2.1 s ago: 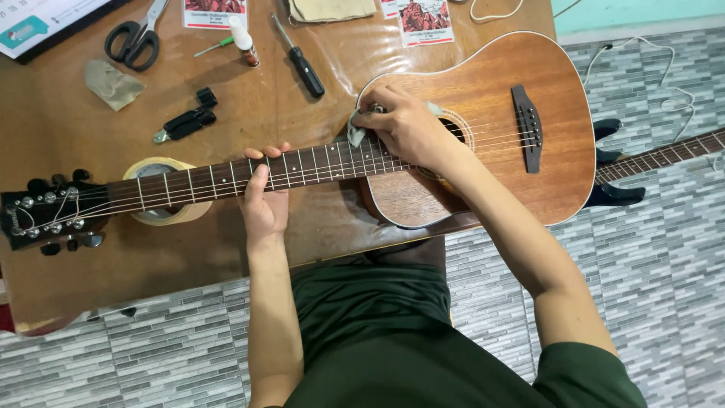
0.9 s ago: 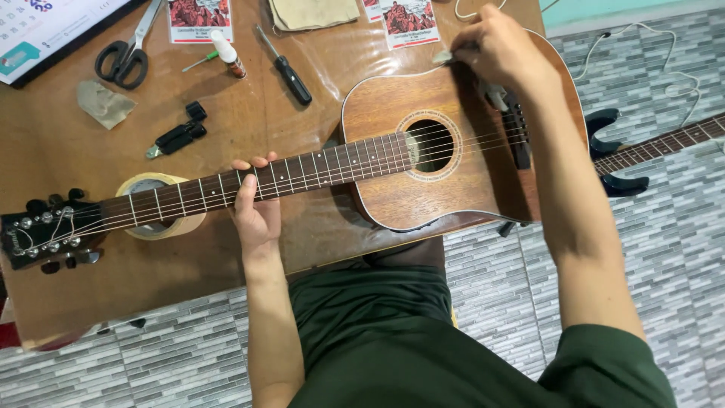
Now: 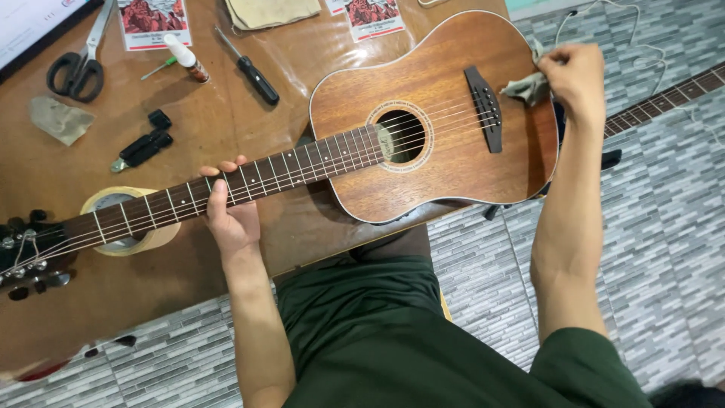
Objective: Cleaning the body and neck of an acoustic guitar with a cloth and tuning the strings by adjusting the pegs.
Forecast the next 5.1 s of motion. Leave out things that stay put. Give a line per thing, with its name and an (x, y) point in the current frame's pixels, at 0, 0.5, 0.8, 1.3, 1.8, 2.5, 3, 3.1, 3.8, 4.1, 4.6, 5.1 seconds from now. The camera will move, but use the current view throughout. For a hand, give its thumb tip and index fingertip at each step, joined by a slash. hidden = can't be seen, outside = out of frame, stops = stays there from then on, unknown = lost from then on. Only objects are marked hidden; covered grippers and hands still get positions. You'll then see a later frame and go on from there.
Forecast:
grey cleaning cloth: (528, 85) (546, 163) (543, 185) (551, 171) (558, 169) (423, 203) (327, 196) (322, 184) (401, 222) (458, 202) (513, 207) (532, 195)
right hand: (540, 63)/(537, 63) (562, 142)/(559, 143) (558, 168)/(561, 162) (560, 175)/(559, 170) (567, 167)/(562, 167) (436, 203)/(431, 204) (339, 205)/(339, 204) (335, 194)/(335, 195) (412, 221)/(409, 220) (466, 200)/(463, 204) (524, 205)/(517, 210) (537, 201)/(533, 196)

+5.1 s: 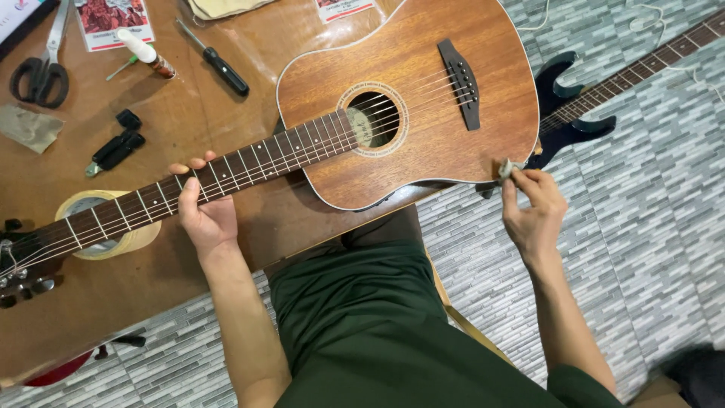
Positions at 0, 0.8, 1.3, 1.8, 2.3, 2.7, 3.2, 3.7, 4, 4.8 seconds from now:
grey cleaning cloth: (507, 170) (535, 119) (518, 50) outside outside (366, 51) (294, 84) (260, 114) (272, 94) (281, 86)
wooden acoustic guitar: (330, 135) (327, 134) (329, 135) (328, 134) (328, 134) (329, 140) (326, 143) stops
right hand: (513, 176)/(509, 171) (530, 113)/(537, 107) (516, 44)/(516, 41) outside outside (370, 45)/(358, 45) (296, 74)/(281, 77) (286, 132)/(279, 140) (308, 116)/(299, 120) (288, 123)/(280, 130)

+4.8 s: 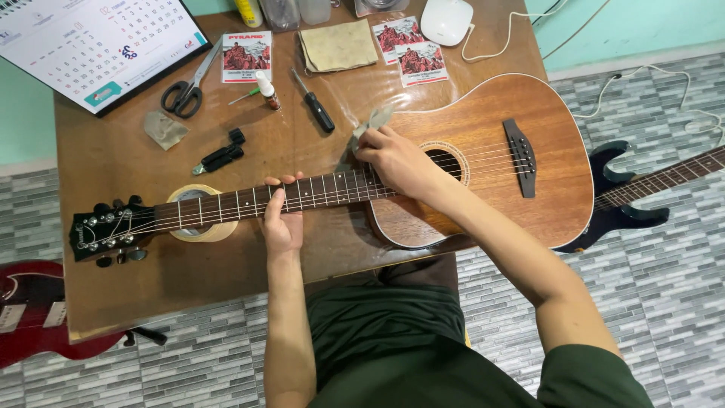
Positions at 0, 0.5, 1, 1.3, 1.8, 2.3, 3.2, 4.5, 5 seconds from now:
grey cleaning cloth: (372, 126) (373, 115) (424, 107) (451, 93) (565, 106) (594, 208) (461, 216) (405, 227) (410, 204)
right hand: (370, 156)/(361, 161) (379, 124)/(374, 121) (441, 115)/(435, 113) (481, 90)/(473, 89) (571, 106)/(564, 99) (595, 212)/(594, 201) (424, 247)/(421, 235) (393, 237)/(386, 221) (388, 234)/(408, 203)

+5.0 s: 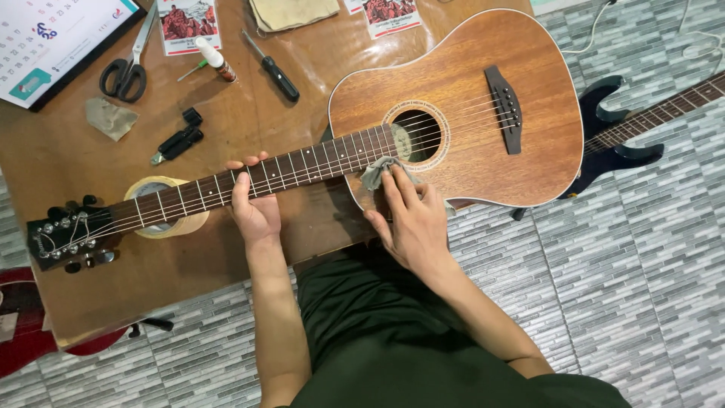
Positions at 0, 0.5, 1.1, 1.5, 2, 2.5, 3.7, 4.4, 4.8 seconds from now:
grey cleaning cloth: (385, 173) (352, 189) (365, 201) (424, 178) (496, 173) (496, 178) (508, 72) (521, 150) (496, 70)
right hand: (365, 209)/(383, 172) (356, 228)/(357, 197) (376, 233)/(375, 217) (438, 223)/(428, 183) (488, 212)/(506, 170) (511, 174)/(512, 167) (525, 85)/(536, 37) (536, 155)/(545, 124) (511, 77)/(504, 56)

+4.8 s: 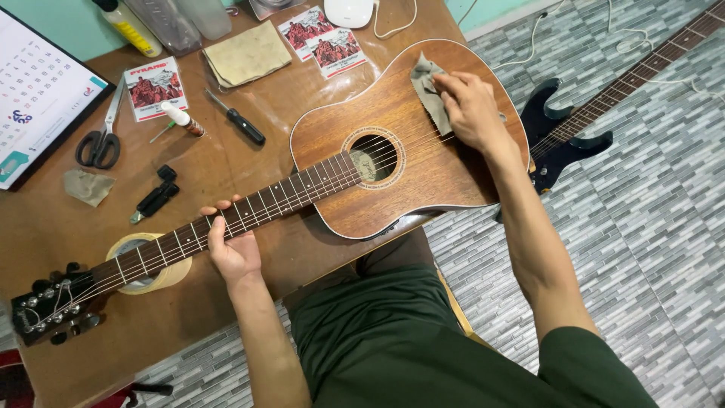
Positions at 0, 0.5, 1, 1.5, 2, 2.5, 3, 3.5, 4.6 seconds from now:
grey cleaning cloth: (431, 91) (465, 160) (398, 197) (440, 177) (326, 218) (349, 218) (444, 176) (350, 224) (450, 170)
right hand: (445, 94)/(435, 78) (456, 181)/(462, 160) (405, 200)/(407, 186) (432, 202)/(438, 175) (335, 244)/(332, 209) (334, 248)/(345, 205) (441, 194)/(449, 178) (346, 242)/(335, 235) (444, 192)/(449, 179)

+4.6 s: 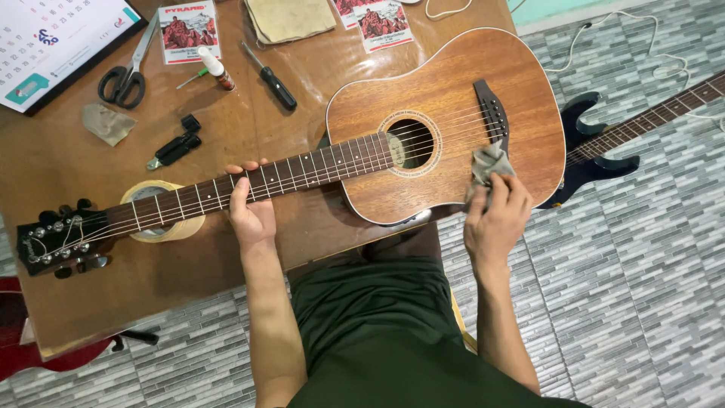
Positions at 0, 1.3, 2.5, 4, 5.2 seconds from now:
grey cleaning cloth: (488, 168) (336, 205) (353, 206) (439, 218) (424, 209)
wooden acoustic guitar: (369, 153) (358, 162) (364, 167) (370, 154) (371, 153)
right hand: (477, 189)/(485, 177) (343, 255)/(339, 223) (362, 243)/(345, 222) (439, 223)/(436, 222) (396, 235)/(409, 224)

